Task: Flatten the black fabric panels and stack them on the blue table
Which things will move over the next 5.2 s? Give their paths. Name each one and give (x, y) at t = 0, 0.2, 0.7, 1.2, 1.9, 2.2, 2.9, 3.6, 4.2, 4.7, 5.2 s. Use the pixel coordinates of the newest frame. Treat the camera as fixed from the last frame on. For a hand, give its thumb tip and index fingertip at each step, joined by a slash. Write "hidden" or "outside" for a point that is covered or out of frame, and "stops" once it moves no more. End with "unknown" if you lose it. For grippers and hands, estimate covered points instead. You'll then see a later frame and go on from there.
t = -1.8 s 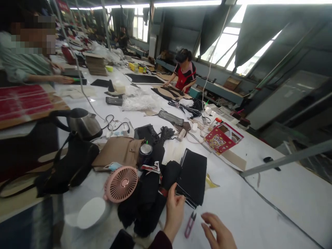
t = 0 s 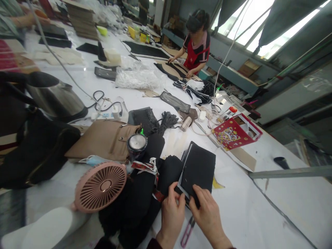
black fabric panel: (199, 172) (199, 172) (200, 171) (201, 171) (215, 170) (291, 223) hidden outside outside outside outside
left hand: (182, 194)/(179, 184) (185, 192)/(183, 184) (194, 187)/(187, 173) (195, 188)/(188, 175) (199, 211)/(195, 195) (222, 219)/(208, 191) outside outside outside outside outside
right hand: (193, 198)/(192, 187) (195, 197)/(195, 187) (199, 195)/(200, 186) (197, 192)/(198, 181) (227, 181)/(224, 171) outside/(313, 213) unknown

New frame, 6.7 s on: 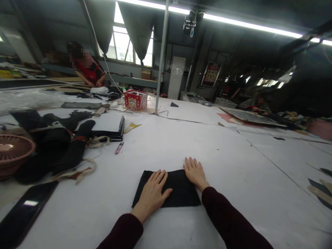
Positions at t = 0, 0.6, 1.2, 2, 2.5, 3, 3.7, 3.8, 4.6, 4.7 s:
left hand: (171, 190)/(170, 174) (171, 190)/(168, 173) (171, 190)/(169, 174) (171, 190)/(168, 174) (163, 180)/(166, 171) unknown
right hand: (186, 166)/(188, 158) (164, 162)/(166, 153) (181, 173)/(178, 165) (180, 160)/(177, 153) (161, 159)/(161, 153) (160, 164)/(159, 155) (162, 160)/(163, 151) stops

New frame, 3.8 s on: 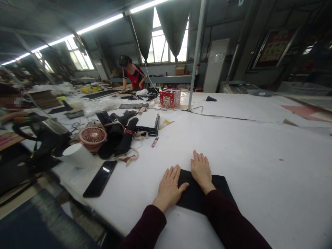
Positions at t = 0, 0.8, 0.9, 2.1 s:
left hand: (186, 185)/(181, 168) (171, 167)/(175, 164) (175, 170)/(177, 167) (175, 176)/(177, 171)

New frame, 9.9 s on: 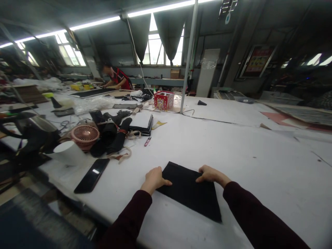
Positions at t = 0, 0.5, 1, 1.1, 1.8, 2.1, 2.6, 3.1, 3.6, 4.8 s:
black fabric panel: (189, 190) (193, 209) (192, 207) (192, 208) (194, 217) (196, 221) (191, 216) (192, 222) (192, 215) (193, 221)
left hand: (171, 184)/(162, 174) (179, 185)/(177, 173) (179, 182)/(181, 176) (179, 182)/(182, 178) (182, 199)/(186, 182) (189, 212)/(186, 184) (187, 210)/(186, 184) (185, 212)/(184, 186) (185, 210)/(184, 185) (200, 168)/(196, 160)
right hand: (199, 182)/(200, 178) (210, 215)/(211, 215) (192, 180)/(185, 174) (193, 180)/(186, 175) (195, 197)/(190, 181) (192, 171)/(188, 176) (180, 165)/(183, 158) (201, 166)/(204, 159) (198, 164)/(199, 156) (190, 173)/(188, 163)

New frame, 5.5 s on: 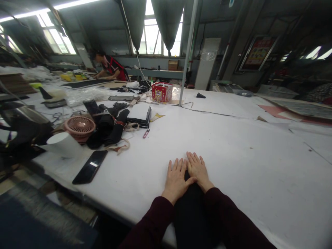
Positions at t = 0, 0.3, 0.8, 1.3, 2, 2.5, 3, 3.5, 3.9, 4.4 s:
left hand: (195, 178)/(187, 160) (179, 184)/(173, 166) (186, 177)/(184, 168) (159, 176)/(167, 167) (170, 204)/(173, 184) (185, 202)/(186, 177) (181, 173)/(182, 160) (173, 184)/(179, 166) (176, 180)/(181, 169) (189, 192)/(188, 170)

